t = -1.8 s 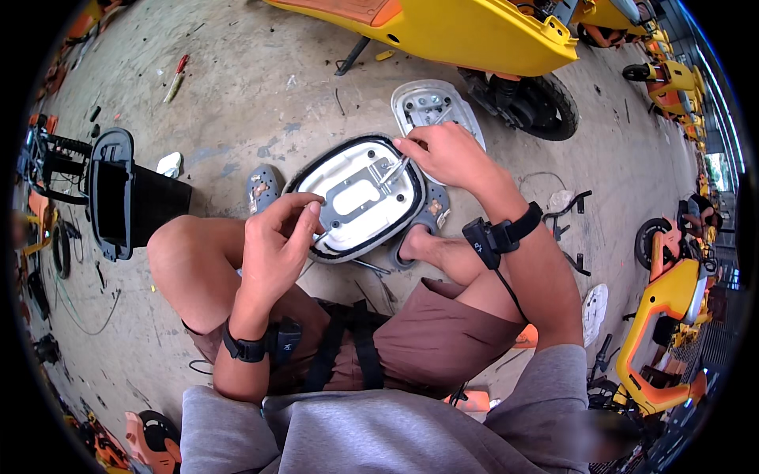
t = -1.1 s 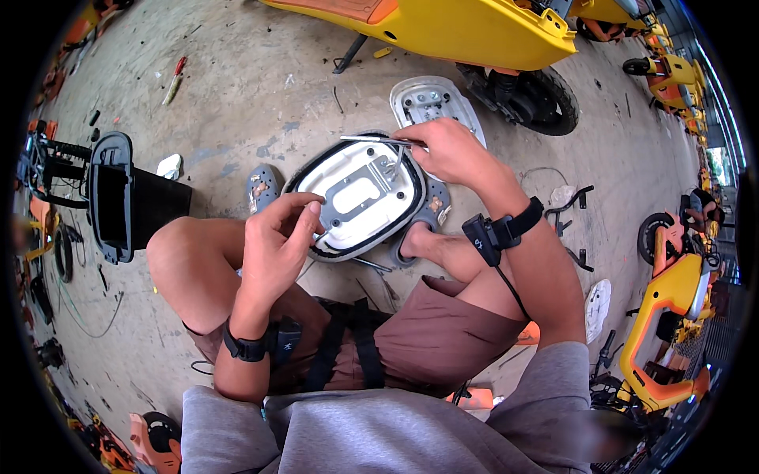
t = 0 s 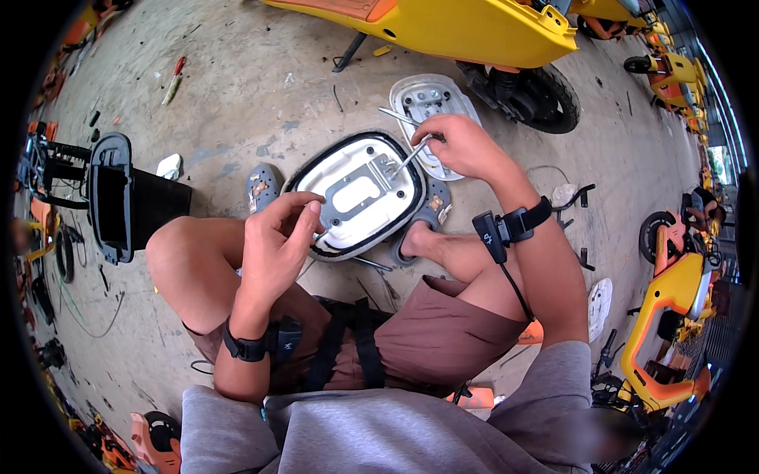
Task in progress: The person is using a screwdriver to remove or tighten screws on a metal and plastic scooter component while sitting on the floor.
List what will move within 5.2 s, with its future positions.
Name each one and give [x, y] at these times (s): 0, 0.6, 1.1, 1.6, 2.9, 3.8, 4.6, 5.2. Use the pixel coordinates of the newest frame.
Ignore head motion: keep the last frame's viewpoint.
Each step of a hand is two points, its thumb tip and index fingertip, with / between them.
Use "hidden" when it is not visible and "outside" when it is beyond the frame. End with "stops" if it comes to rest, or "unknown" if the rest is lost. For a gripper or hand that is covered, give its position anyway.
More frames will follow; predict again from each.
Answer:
metal T-handle socket wrench: [422, 142] [423, 137] [408, 131] [409, 133] [414, 144] [405, 139] [406, 150] [410, 145]
right hand: [430, 142]/[416, 139] [425, 134]/[422, 124] [419, 143]/[419, 142] [421, 139]/[413, 128] [425, 138]/[409, 132] [416, 143]/[411, 131] [407, 147]/[408, 138] [431, 141]/[416, 132]

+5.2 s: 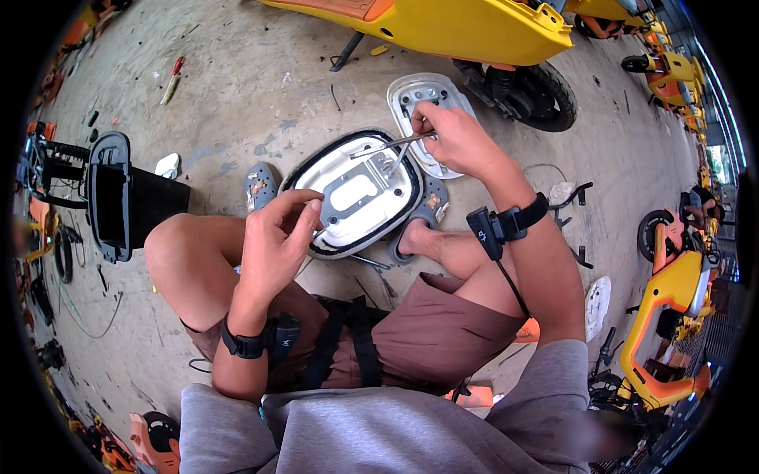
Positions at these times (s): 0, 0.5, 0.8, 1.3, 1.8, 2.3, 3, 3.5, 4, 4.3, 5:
metal T-handle socket wrench: [407, 142] [402, 143] [412, 145] [408, 136] [398, 144] [399, 151] [411, 130] [418, 143] [420, 126] [415, 127] [424, 128]
right hand: [428, 138]/[413, 130] [415, 139]/[410, 134] [415, 146]/[409, 142] [418, 137]/[410, 129] [405, 135]/[409, 128] [407, 142]/[410, 134] [420, 126]/[417, 120] [425, 142]/[419, 136] [430, 129]/[414, 111] [425, 129]/[426, 118] [438, 134]/[415, 108]

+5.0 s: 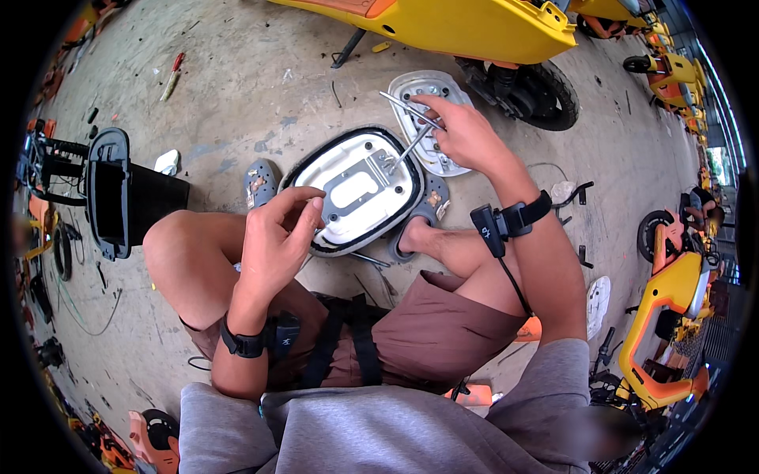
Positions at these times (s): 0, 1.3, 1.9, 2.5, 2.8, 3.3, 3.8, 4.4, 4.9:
metal T-handle socket wrench: [426, 126] [400, 126] [394, 156] [359, 152] stops
right hand: [440, 132]/[417, 105] [431, 147]/[414, 144] [430, 160]/[410, 164] [395, 138]/[384, 122] [387, 146]/[382, 133] [388, 149]/[385, 141] [386, 156]/[383, 148] stops

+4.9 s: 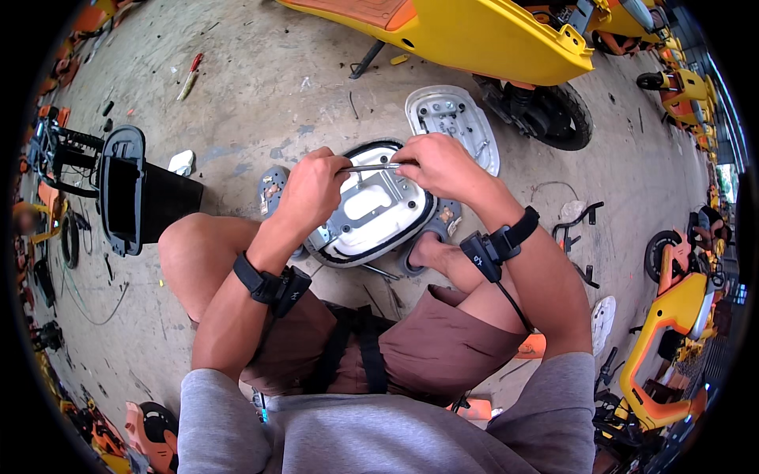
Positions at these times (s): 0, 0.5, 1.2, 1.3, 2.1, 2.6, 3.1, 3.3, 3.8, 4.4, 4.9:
left hand: [345, 175]/[348, 167] [345, 178]/[348, 169] [371, 179]/[352, 184] [374, 176]/[355, 182] [379, 170]/[368, 196] [370, 176]/[357, 195] [366, 173]/[356, 191] [370, 175]/[360, 197] [377, 165]/[368, 189] stops
right hand: [401, 173]/[399, 162] [402, 176]/[398, 165] [397, 175]/[393, 162] [391, 178]/[387, 165] [392, 165]/[391, 146] [383, 170]/[383, 147] [385, 166]/[387, 141] [386, 165]/[391, 148] [391, 153]/[395, 141] stops

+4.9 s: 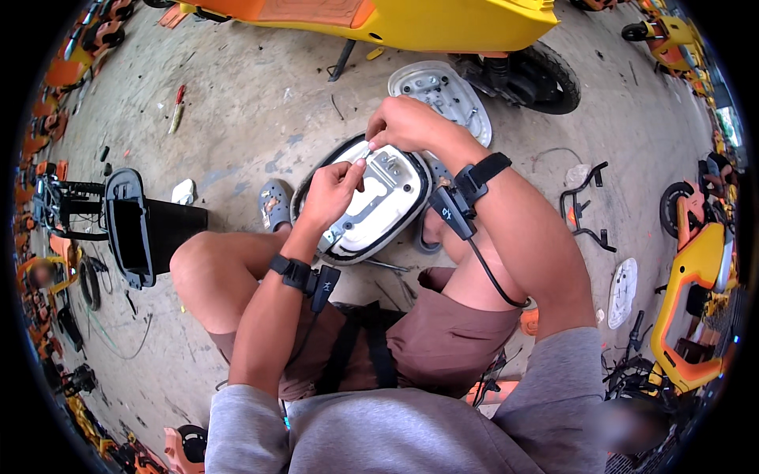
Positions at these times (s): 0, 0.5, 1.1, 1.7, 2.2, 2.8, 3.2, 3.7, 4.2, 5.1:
metal T-handle socket wrench: [365, 154] [375, 185] [332, 165] [350, 188] [338, 237] [359, 200] [360, 197] [369, 194] [373, 200] [348, 179]
black-rimmed white scooter seat with metal bracket: [362, 198] [362, 198] [362, 198] [364, 204] [365, 204] [362, 207] [362, 218] stops
left hand: [364, 161]/[359, 189] [379, 203]/[366, 198] [338, 172]/[327, 179] [342, 196]/[331, 194] [329, 221]/[325, 217] [345, 200]/[341, 193] [349, 195]/[346, 190] [353, 191]/[354, 189] [357, 189]/[356, 194] [347, 196]/[334, 185]
right hand: [375, 147]/[371, 137] [377, 130]/[378, 114] [395, 121]/[393, 109] [378, 127]/[377, 114] [389, 125]/[387, 113] [380, 121]/[377, 110] [392, 128]/[392, 117] [384, 129]/[381, 118] [369, 163]/[353, 157] [369, 175]/[366, 167]

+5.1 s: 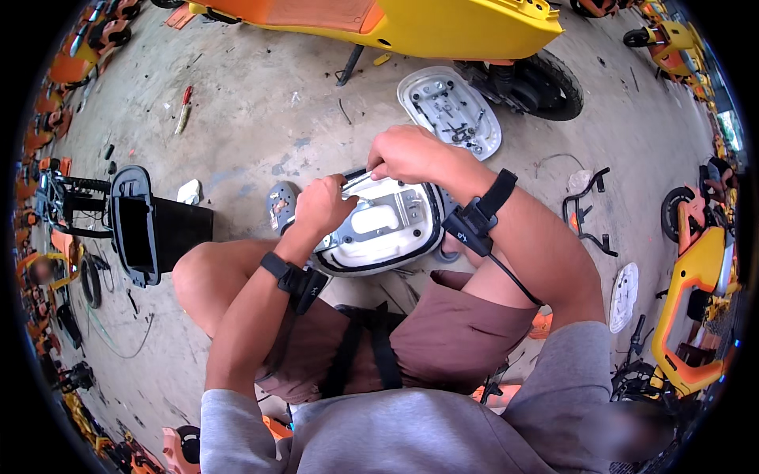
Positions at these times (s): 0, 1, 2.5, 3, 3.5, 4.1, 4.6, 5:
left hand: [354, 198]/[342, 187] [364, 211]/[357, 210] [338, 180]/[335, 168] [339, 201]/[330, 198] [345, 200]/[346, 192] [343, 204]/[335, 201] [343, 181]/[339, 163] [344, 199]/[329, 205]
right hand: [377, 178]/[374, 169] [362, 190]/[384, 180] [383, 183]/[367, 186] [369, 171]/[366, 172] [361, 195]/[377, 185] [355, 171]/[357, 160] [370, 177]/[370, 170] [364, 166]/[361, 156]

